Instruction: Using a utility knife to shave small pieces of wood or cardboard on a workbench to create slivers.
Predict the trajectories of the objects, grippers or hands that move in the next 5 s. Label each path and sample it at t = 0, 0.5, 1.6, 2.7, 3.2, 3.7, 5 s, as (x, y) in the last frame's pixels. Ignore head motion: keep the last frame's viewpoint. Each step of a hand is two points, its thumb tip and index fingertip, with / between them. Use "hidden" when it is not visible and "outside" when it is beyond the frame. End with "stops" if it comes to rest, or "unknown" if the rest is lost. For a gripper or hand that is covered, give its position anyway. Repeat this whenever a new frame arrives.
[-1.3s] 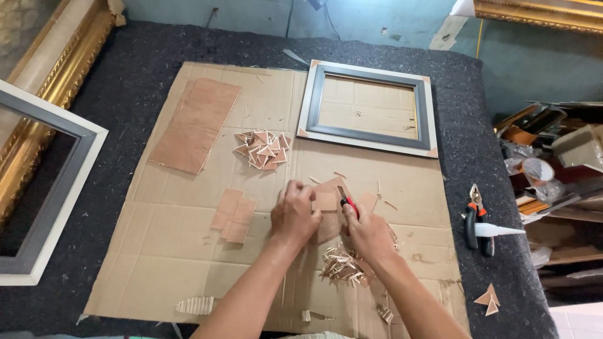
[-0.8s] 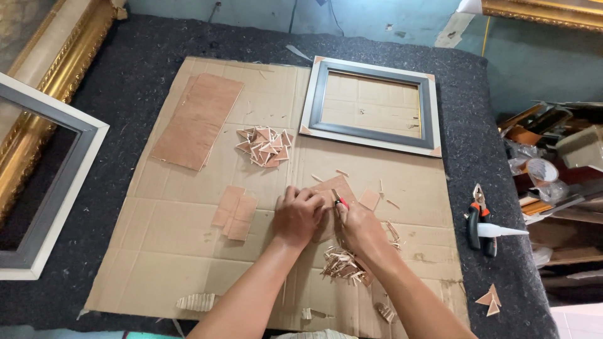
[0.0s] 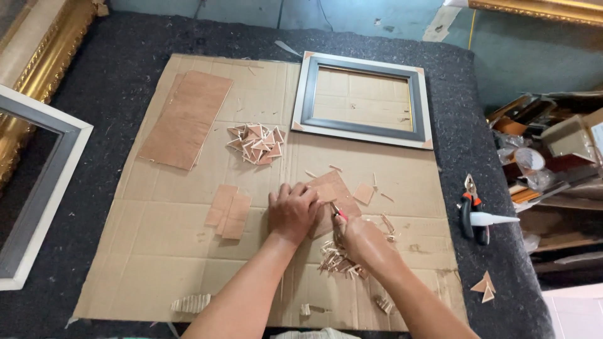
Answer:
red utility knife: (339, 214) (354, 192) (364, 198) (325, 193) (342, 212) (350, 221) (332, 191)
left hand: (319, 202)/(313, 200) (329, 200)/(328, 194) (323, 202)/(322, 199) (312, 192)/(313, 192) (317, 196)/(313, 195) (319, 193)/(321, 180) (320, 196)/(322, 197)
right hand: (331, 215)/(343, 238) (343, 202)/(348, 195) (357, 204)/(356, 217) (324, 197)/(334, 206) (340, 215)/(353, 233) (346, 227)/(359, 245) (322, 196)/(332, 201)

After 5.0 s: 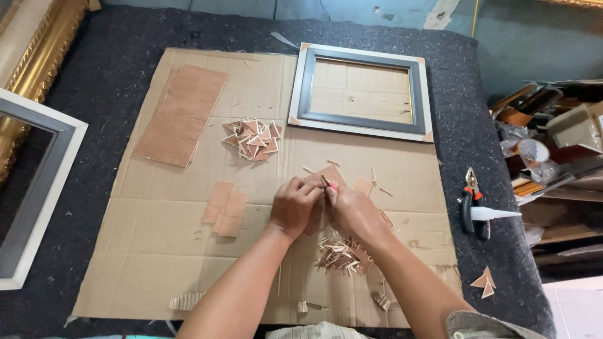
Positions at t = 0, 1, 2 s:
red utility knife: (331, 187) (346, 214) (353, 195)
small square plywood piece: (318, 183) (330, 189) (334, 201)
left hand: (318, 192)/(320, 193) (324, 194)/(321, 191) (337, 207)/(335, 204)
right hand: (320, 193)/(331, 197) (340, 216)/(354, 235) (343, 207)/(349, 219)

